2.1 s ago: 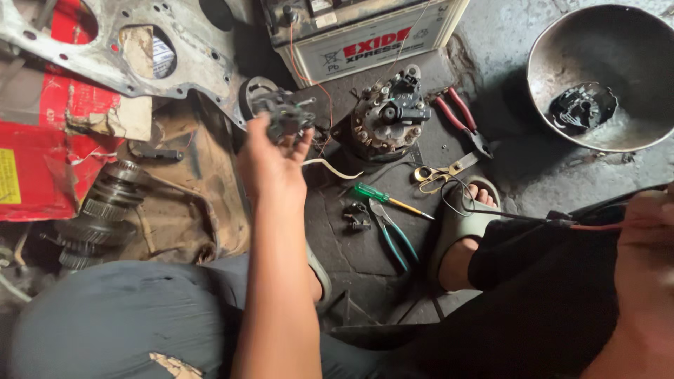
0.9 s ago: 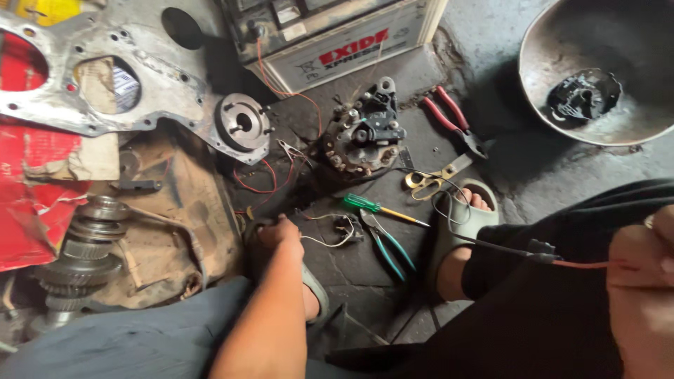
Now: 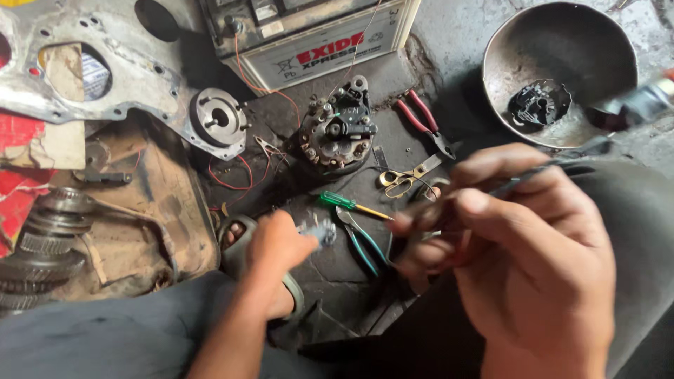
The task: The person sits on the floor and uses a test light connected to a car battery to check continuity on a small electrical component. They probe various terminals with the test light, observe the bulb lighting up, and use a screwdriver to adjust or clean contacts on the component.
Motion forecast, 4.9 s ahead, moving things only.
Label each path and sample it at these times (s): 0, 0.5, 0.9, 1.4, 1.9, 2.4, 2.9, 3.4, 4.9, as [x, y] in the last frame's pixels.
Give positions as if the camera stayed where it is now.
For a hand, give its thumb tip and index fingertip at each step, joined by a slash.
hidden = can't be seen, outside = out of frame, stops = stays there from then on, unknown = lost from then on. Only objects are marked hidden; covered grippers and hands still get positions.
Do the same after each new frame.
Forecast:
black voltage regulator with white wire: [316, 232] [296, 173] [358, 163] [370, 160] [406, 146] [391, 157] [383, 160] [345, 154] [303, 126]
test light with orange bulb and wires: [600, 137] [414, 95] [464, 85] [483, 82] [525, 84] [516, 78] [507, 82] [481, 82] [413, 103]
left hand: [313, 238]/[291, 233] [333, 185]/[315, 165] [307, 174]/[316, 161] [345, 193]/[352, 182] [334, 185]/[358, 176] [343, 184]/[351, 169] [337, 174]/[340, 159] [345, 193]/[362, 190] [325, 196]/[332, 170]
right hand: [488, 190]/[474, 168] [385, 190]/[382, 158] [415, 178]/[413, 172] [431, 176]/[424, 167] [460, 168]/[449, 155] [450, 172]/[446, 161] [443, 176]/[440, 165] [427, 180]/[418, 171] [369, 181]/[361, 179]

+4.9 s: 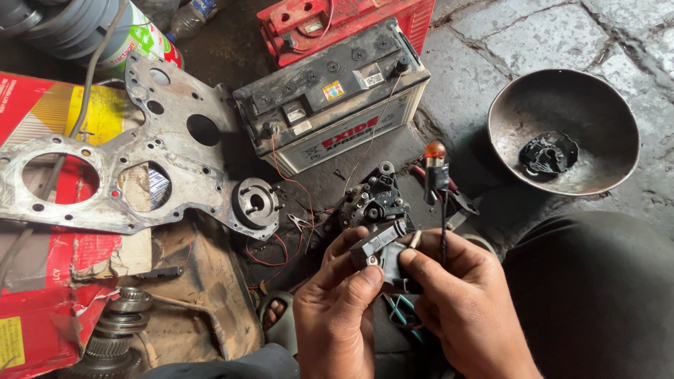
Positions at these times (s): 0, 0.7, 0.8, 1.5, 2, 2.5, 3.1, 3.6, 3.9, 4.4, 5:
black voltage regulator with white wire: [385, 253] [363, 263] [366, 267] [371, 270] [369, 272] stops
test light with orange bulb and wires: [438, 179] [542, 163] [609, 183] [552, 254] [547, 252] [536, 247] [534, 244] [535, 255] [539, 256] [549, 263] [539, 260]
left hand: [371, 274]/[373, 247] [335, 266]/[343, 228] [335, 268]/[345, 230] [340, 271]/[349, 240] [337, 273]/[346, 243] [340, 275]/[348, 241] [338, 275]/[349, 243] stops
right hand: [409, 254]/[399, 252] [474, 249]/[453, 210] [485, 239]/[474, 213] [449, 238]/[433, 226] [440, 241]/[423, 230] [446, 239]/[427, 228] [435, 239]/[419, 229] [444, 240]/[425, 228] [437, 240]/[420, 231] [441, 243]/[426, 228] [430, 245]/[416, 230]

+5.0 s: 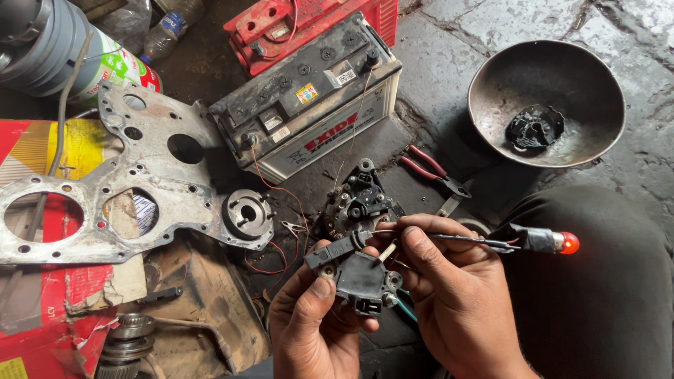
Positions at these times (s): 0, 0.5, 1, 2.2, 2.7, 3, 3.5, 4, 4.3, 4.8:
black voltage regulator with white wire: [356, 274] [356, 274] [356, 274] [359, 276] [358, 276] [360, 275] [342, 275] [127, 303] [261, 300] [354, 297]
test light with orange bulb and wires: [524, 240] [522, 238] [524, 238] [531, 239] [526, 239] [529, 239] [534, 230] [506, 249] [632, 216] [401, 253]
left hand: [323, 279]/[335, 246] [322, 278]/[334, 247] [322, 278]/[335, 247] [327, 280]/[337, 248] [326, 282]/[333, 248] [328, 282]/[335, 248] [304, 281]/[309, 242] [113, 299]/[89, 284] [299, 277]/[284, 273] [354, 279]/[340, 276]
right hand: [416, 237]/[401, 224] [415, 235]/[400, 222] [416, 233]/[401, 221] [419, 235]/[403, 225] [416, 237]/[397, 228] [416, 236]/[398, 227] [428, 232]/[413, 222] [637, 216]/[611, 203] [523, 201]/[513, 198] [370, 272]/[372, 272]

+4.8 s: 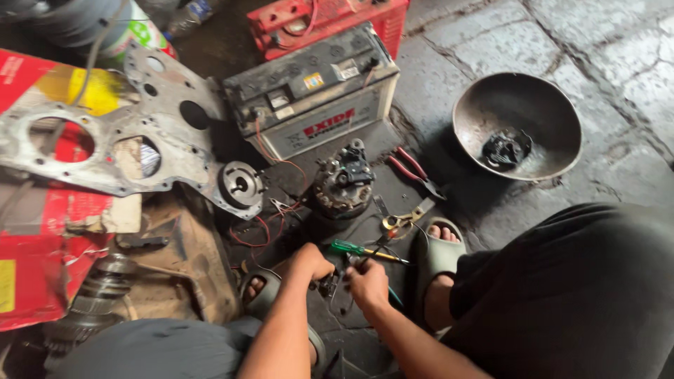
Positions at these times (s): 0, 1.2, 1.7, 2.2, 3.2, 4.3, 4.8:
black voltage regulator with white wire: [327, 284] hidden [312, 263] stops
test light with orange bulb and wires: [377, 251] [401, 261] [399, 258] stops
green-handled screwdriver: [364, 252] [363, 249] [368, 210] [382, 75] [330, 73] [316, 122] [324, 120]
left hand: [330, 270]/[316, 267] [339, 259]/[340, 249] [366, 249]/[358, 246] [395, 104]/[387, 61] [347, 153]/[350, 145] [373, 224]/[323, 167] [364, 223]/[325, 157]
right hand: [346, 263]/[348, 264] [382, 267]/[399, 278] [394, 241]/[408, 227] [389, 146]/[373, 96] [333, 112]/[332, 82] [310, 55]/[356, 109] [322, 106]/[343, 98]

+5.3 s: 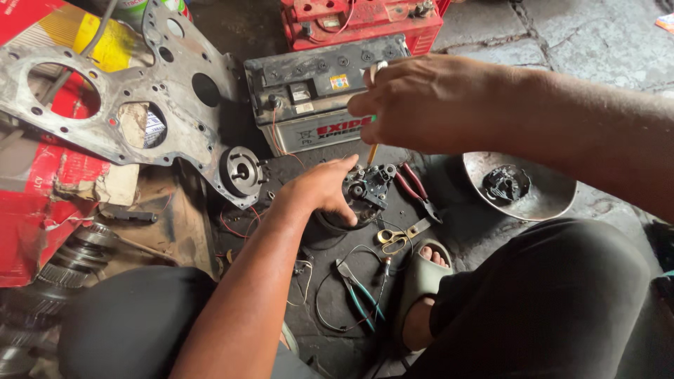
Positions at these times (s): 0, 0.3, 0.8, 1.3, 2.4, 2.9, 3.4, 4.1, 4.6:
green-handled screwdriver: [375, 139] [370, 133] [378, 136] [392, 127] [387, 143] [379, 127] [383, 125] [376, 144] [377, 126]
left hand: [355, 219]/[358, 150] [389, 154]/[389, 138] [356, 213]/[344, 157] [385, 157]/[375, 148] [388, 166]/[374, 148] [386, 162]/[361, 147] [379, 157]/[371, 144] [359, 180]/[357, 166] [365, 156]/[375, 140]
right hand: [377, 140]/[357, 123] [369, 131]/[343, 114] [408, 125]/[374, 123] [373, 136]/[369, 94] [374, 120]/[387, 92] [380, 109]/[395, 95] [381, 110]/[378, 76] [370, 119]/[384, 101] [380, 124]/[351, 86]

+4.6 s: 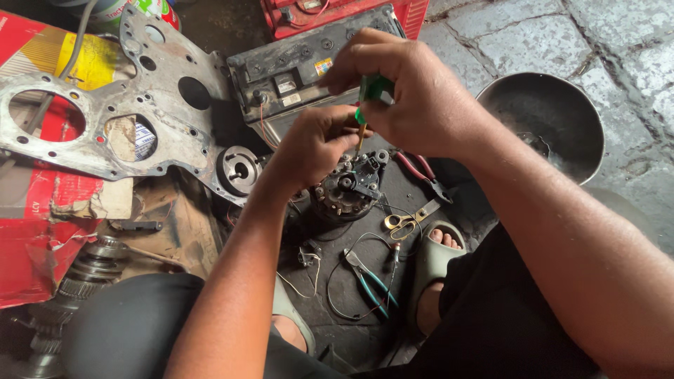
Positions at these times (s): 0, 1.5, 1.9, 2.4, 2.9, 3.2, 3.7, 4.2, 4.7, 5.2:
green-handled screwdriver: [364, 111] [364, 115] [360, 125] [457, 55] [479, 37] [478, 43] [509, 52] [408, 100] [406, 136] [391, 131]
small metal screw: hidden hidden hidden [338, 137] [356, 155] [366, 166] [387, 187] stops
left hand: [360, 142]/[369, 124] [355, 159]/[351, 156] [354, 157]/[349, 156] [339, 133]/[337, 130] [416, 228]/[415, 220] [404, 247]/[404, 243] [405, 224]/[401, 215] [358, 219]/[345, 202] [362, 221]/[344, 153] [370, 216]/[337, 152]
right hand: [362, 109]/[323, 73] [370, 123]/[361, 99] [343, 143]/[334, 129] [441, 29]/[433, 18] outside/[551, 33] [578, 18]/[549, 42] outside/[468, 25] [389, 110]/[400, 12] [406, 139]/[405, 77] [386, 136]/[384, 79]

